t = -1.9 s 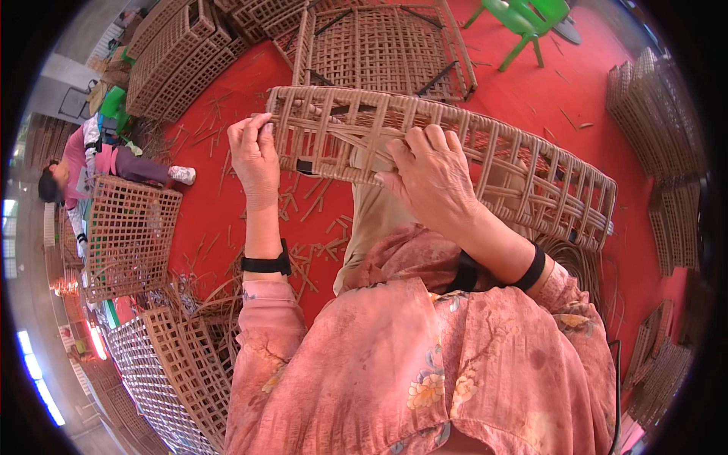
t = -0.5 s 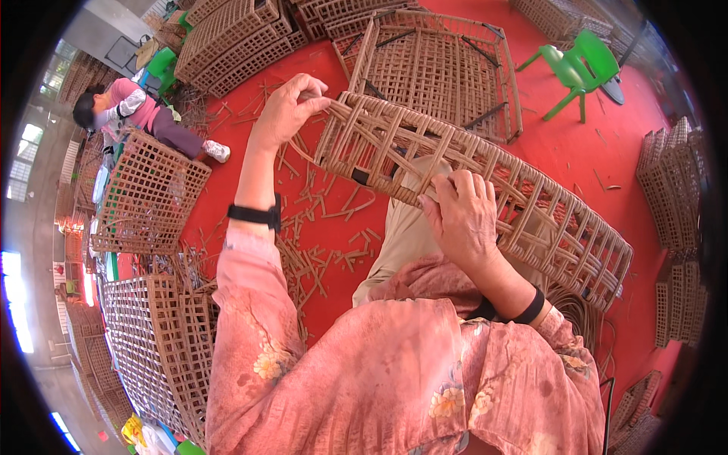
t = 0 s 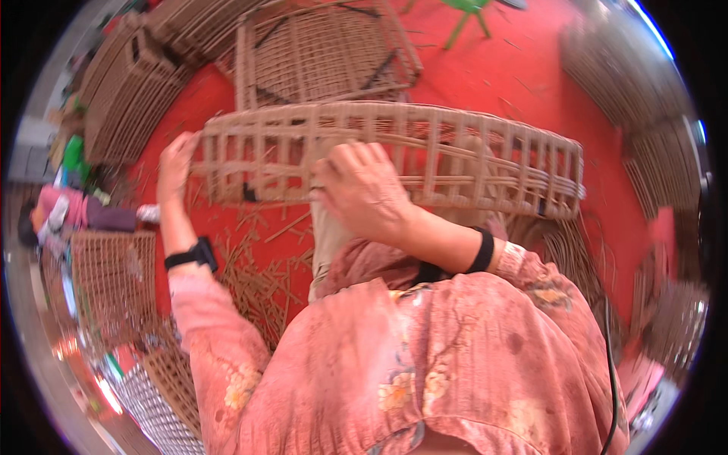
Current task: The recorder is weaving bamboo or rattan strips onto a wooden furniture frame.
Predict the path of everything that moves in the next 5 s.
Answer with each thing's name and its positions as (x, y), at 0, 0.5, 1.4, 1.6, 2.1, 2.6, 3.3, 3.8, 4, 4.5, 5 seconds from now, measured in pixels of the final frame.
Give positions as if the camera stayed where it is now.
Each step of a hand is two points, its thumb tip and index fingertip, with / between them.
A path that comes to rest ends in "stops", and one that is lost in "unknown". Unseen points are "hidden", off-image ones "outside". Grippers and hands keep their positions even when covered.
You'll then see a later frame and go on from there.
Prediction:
long woven rattan furniture frame: (392, 157) (383, 157) (371, 157) (372, 157) (368, 156) (375, 163) (373, 164) (377, 173) (379, 171) (392, 171) (405, 169)
thin brown rattan strip: (245, 136) (244, 128) (242, 123) (241, 125) (240, 126) (271, 120) (272, 122) (278, 130) (281, 130) (336, 126) (339, 121)
left hand: (197, 134)/(201, 143) (198, 131)/(205, 130) (210, 123)/(204, 131) (212, 124)/(208, 130) (206, 124)/(201, 122) (260, 142)/(256, 115) (264, 140)/(253, 107) (263, 146)/(252, 117) (258, 144)/(248, 117) (300, 144)/(307, 121) (296, 138)/(303, 122)
right hand: (319, 195)/(321, 172) (422, 149)/(422, 102) (393, 137)/(398, 108) (398, 128)/(402, 116) (393, 125)/(401, 115) (396, 124)/(403, 119) (393, 128)/(403, 121) (391, 135)/(403, 127) (389, 132)/(403, 126) (390, 133)/(394, 128) (384, 130)/(393, 125)

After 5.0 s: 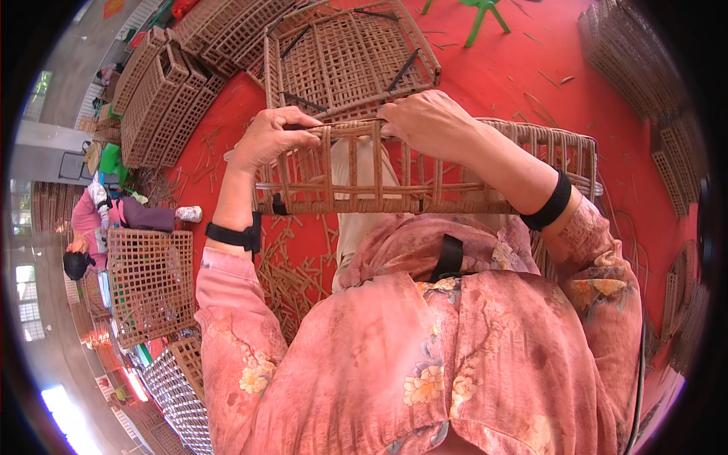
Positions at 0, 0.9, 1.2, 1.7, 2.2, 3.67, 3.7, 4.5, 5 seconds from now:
long woven rattan furniture frame: (415, 166) (437, 166) (457, 162) (483, 171) (456, 166) (440, 175) (441, 172) (451, 166) (455, 171)
thin brown rattan strip: (350, 125) (413, 110) (458, 117) (497, 127) (465, 121) (474, 128) (473, 125) (463, 122) (518, 127)
left hand: (312, 143)/(319, 128) (400, 130)/(409, 111) (407, 132)/(411, 116) (409, 136)/(414, 118) (412, 139)/(420, 113) (461, 130)/(461, 117) (461, 129)/(462, 117) (415, 131)/(417, 122) (503, 147)/(514, 123)
right hand: (392, 130)/(401, 125) (434, 128)/(434, 121) (581, 129)/(576, 125) (593, 184)/(594, 177) (598, 143)/(595, 142) (490, 134)/(489, 123) (490, 133)/(489, 122) (512, 138)/(516, 127) (526, 149)/(525, 125)

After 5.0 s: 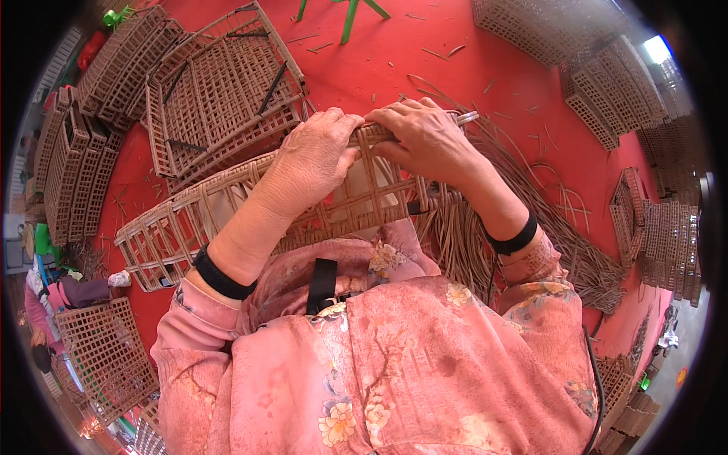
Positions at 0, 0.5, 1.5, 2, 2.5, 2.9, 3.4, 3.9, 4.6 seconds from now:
long woven rattan furniture frame: (301, 193) (308, 192) (322, 190) (317, 192) (275, 207) (283, 197) (261, 211) (262, 204) (259, 147)
thin brown rattan strip: (364, 124) (366, 149) (400, 139) (404, 131) hidden hidden hidden hidden hidden
left hand: (350, 151)/(359, 121) (347, 176)/(360, 152) (387, 163)/(398, 134) (393, 151)/(395, 133) (399, 154)/(389, 150) (171, 181)/(167, 172) (123, 245)/(120, 254) (124, 208)/(124, 220) (232, 184)/(216, 168)
right hand: (379, 145)/(374, 119) (380, 173)/(378, 142) (412, 161)/(415, 135) (417, 149)/(414, 128) (465, 138)/(455, 123) (472, 136)/(464, 123) (464, 138)/(455, 124) (469, 118)/(461, 105) (444, 60)/(439, 53)

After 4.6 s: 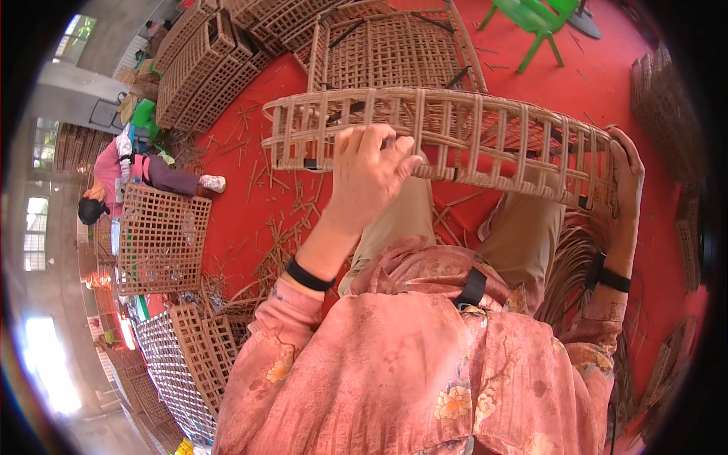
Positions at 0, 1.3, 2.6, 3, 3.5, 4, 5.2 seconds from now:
long woven rattan furniture frame: (446, 139) (483, 149) (485, 162) (493, 153) (500, 159) (500, 160) (478, 162)
thin brown rattan strip: hidden hidden hidden (537, 257) (533, 254) (609, 271) (588, 267)
left hand: (417, 162)/(409, 139) (527, 218)/(543, 180) (588, 150)/(590, 144) (581, 122)/(578, 117) (585, 126)/(580, 120) (596, 137)/(593, 135) (536, 228)/(539, 223)
right hand: (615, 141)/(611, 130) (608, 193)/(599, 186) (608, 156)/(601, 150) (531, 256)/(531, 258) (526, 258)/(522, 263) (603, 274)/(603, 266) (556, 323)/(540, 320)

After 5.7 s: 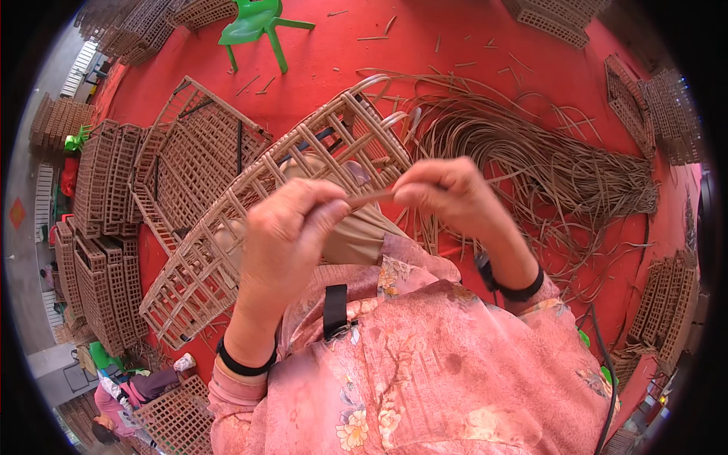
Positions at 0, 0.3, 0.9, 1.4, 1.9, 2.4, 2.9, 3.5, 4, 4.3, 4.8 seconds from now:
thin brown rattan strip: (373, 197) (386, 117) (369, 126) (374, 119) (373, 115) (362, 125) (350, 135) (330, 145) (211, 225) (149, 302) (287, 214)
left hand: (340, 204)/(337, 192) (316, 147)/(318, 138) (324, 145)/(320, 132) (317, 156)/(315, 150) (325, 154)/(317, 147) (296, 169)/(290, 158) (275, 183)/(275, 177) (264, 196)/(259, 185) (152, 273)/(150, 277) (97, 351)/(91, 348) (250, 217)/(250, 210)
right hand: (400, 195)/(398, 194) (401, 111)/(408, 110) (390, 111)/(394, 109) (405, 91)/(412, 96) (412, 84)/(420, 87) (393, 98)/(400, 103) (410, 93)/(411, 101) (388, 101)/(393, 107) (267, 158)/(267, 139) (185, 294)/(184, 277) (316, 216)/(324, 212)

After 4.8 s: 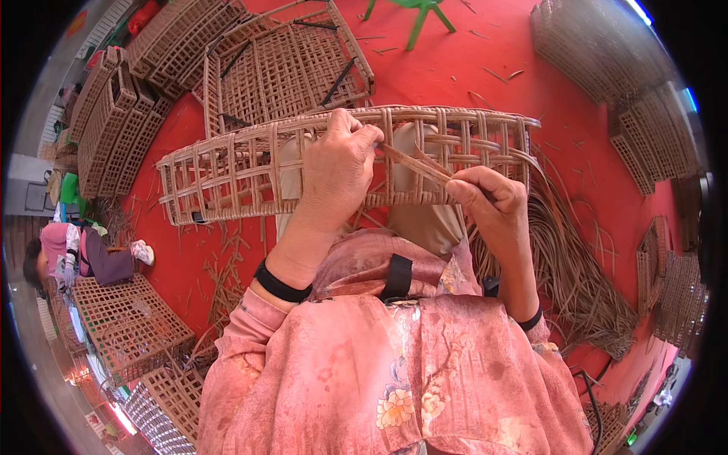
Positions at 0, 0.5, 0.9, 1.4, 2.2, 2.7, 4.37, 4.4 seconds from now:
long woven rattan furniture frame: (347, 162) (347, 162) (347, 162) (347, 162) (337, 161) (317, 165) stops
thin brown rattan strip: (415, 164) (402, 157) (371, 143) (354, 143) (242, 147) (170, 198) (277, 166) (277, 165)
left hand: (368, 143)/(374, 136) (346, 142)/(347, 133) (319, 145)/(321, 138) (302, 146)/(304, 136) (170, 164)/(167, 159) (105, 198)/(99, 192) (237, 166)/(236, 157) (235, 167)/(235, 159)
right hand: (450, 183)/(451, 184) (445, 168)/(447, 173) (416, 144)/(420, 145) (403, 144)/(407, 145) (367, 149)/(352, 118) (209, 216)/(218, 197) (319, 167)/(327, 165) (316, 165)/(323, 162)

